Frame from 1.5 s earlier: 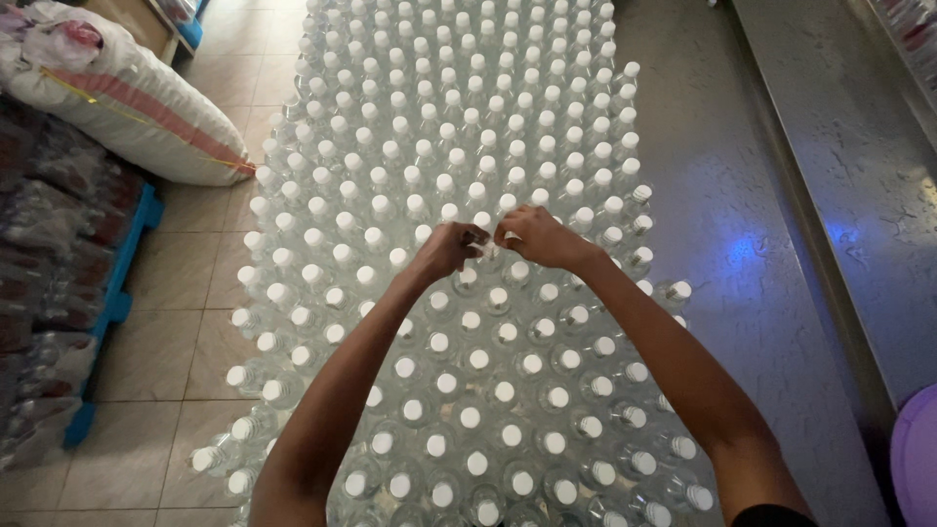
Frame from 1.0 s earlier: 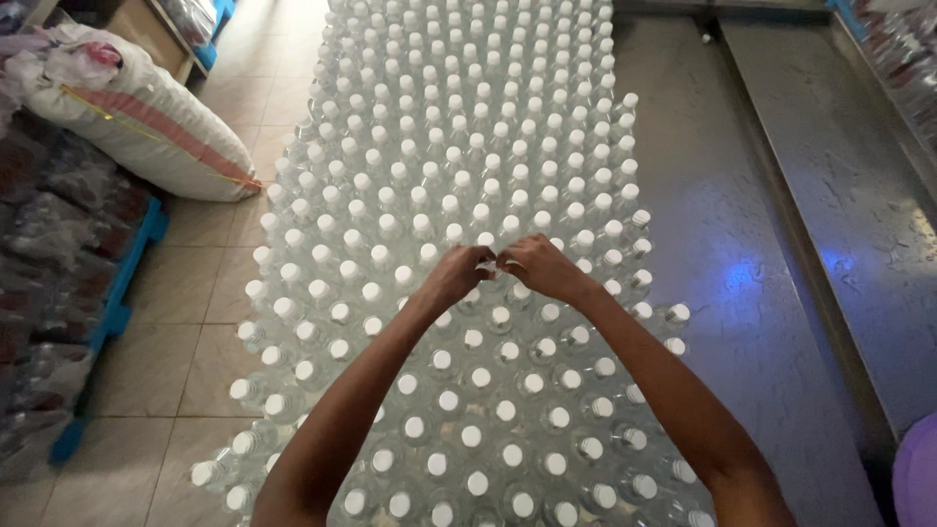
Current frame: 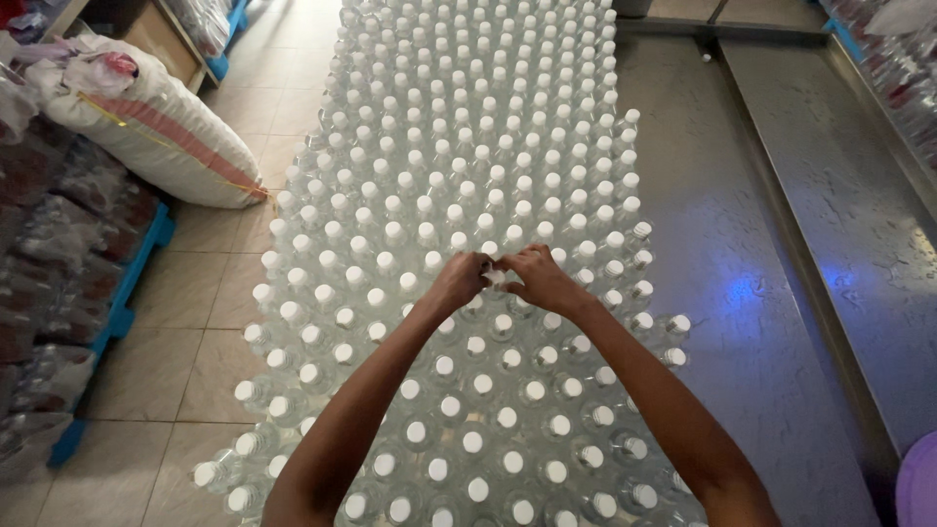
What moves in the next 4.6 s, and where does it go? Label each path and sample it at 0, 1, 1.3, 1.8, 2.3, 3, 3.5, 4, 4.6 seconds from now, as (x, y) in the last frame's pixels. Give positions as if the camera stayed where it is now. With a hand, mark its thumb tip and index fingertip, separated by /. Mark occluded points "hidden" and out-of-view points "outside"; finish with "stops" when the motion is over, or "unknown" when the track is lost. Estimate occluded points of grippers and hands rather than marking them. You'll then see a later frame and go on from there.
stack of dark printed plastic cap seals: (485, 268) (220, 501) (340, 512) outside outside outside outside outside outside
clear plastic cap seal: hidden hidden hidden hidden hidden hidden (421, 512) (404, 510) outside
left hand: (492, 283)/(493, 267) (242, 471)/(256, 462) (341, 478)/(368, 485) outside outside (381, 516)/outside (381, 522)/outside (381, 509)/(392, 524) outside
right hand: (498, 291)/(500, 268) (486, 337)/(481, 307) outside/(348, 497) outside outside outside (426, 504)/(416, 495) outside/(414, 500) outside/(383, 526)

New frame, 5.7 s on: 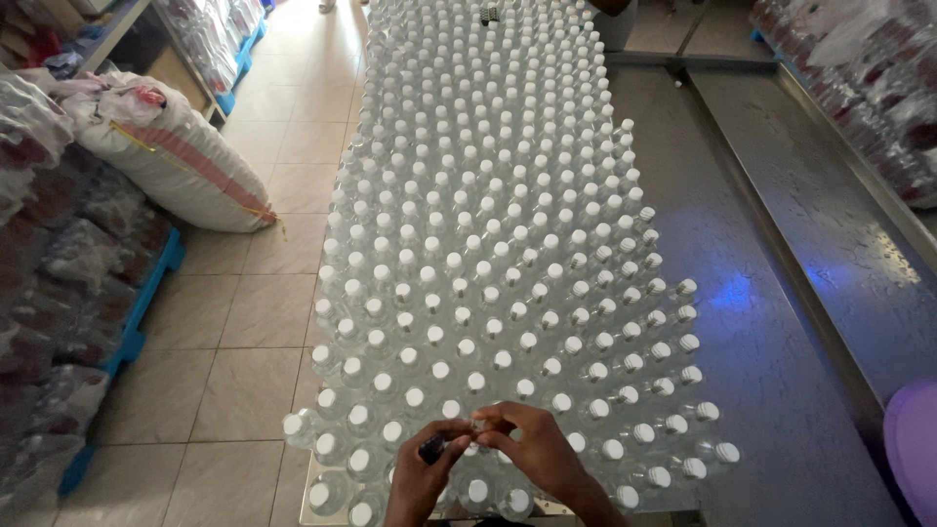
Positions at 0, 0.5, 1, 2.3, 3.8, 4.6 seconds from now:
stack of dark printed plastic cap seals: (432, 448) (430, 448) (430, 444) (471, 308) (463, 258) (464, 264)
clear plastic cap seal: (477, 427) (474, 434) (474, 437) (500, 312) (477, 260) (478, 264)
left hand: (467, 437)/(469, 433) (470, 446)/(463, 436) (473, 444)/(464, 430) (503, 318)/(499, 309) (472, 268)/(473, 259) (471, 275)/(470, 270)
right hand: (476, 438)/(474, 415) (474, 450)/(467, 428) (477, 448)/(470, 431) (509, 315)/(506, 306) (484, 263)/(488, 262) (490, 270)/(489, 265)

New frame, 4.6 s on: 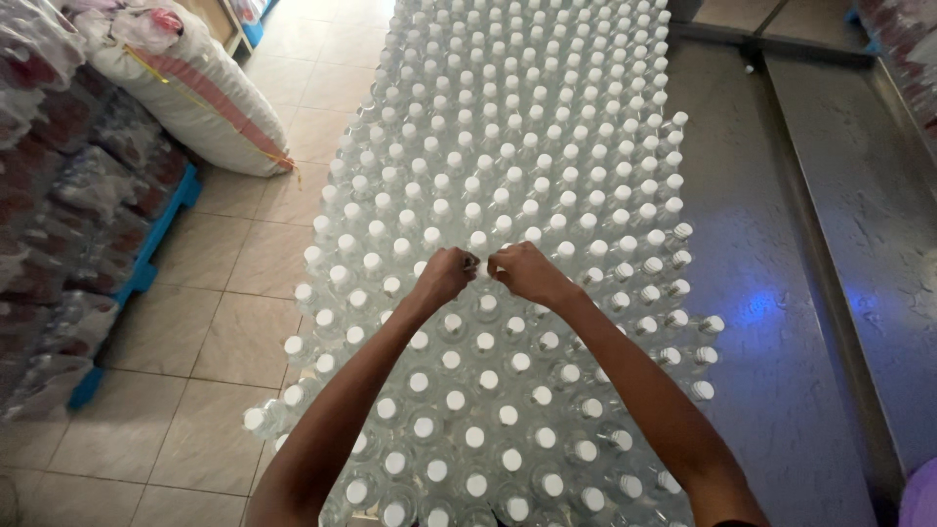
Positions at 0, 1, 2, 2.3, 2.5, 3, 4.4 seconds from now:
stack of dark printed plastic cap seals: (468, 263) (350, 400) (324, 456) (326, 460) (326, 459) (348, 449) (395, 478)
left hand: (474, 278)/(474, 270) (384, 390)/(387, 379) (355, 441)/(364, 428) (355, 445)/(366, 434) (354, 442)/(365, 431) (365, 440)/(382, 405) (394, 451)/(429, 450)
right hand: (494, 278)/(494, 272) (493, 280)/(478, 273) (484, 276)/(479, 264) (491, 272)/(479, 267) (483, 276)/(476, 261) (379, 439)/(370, 412) (413, 451)/(405, 441)

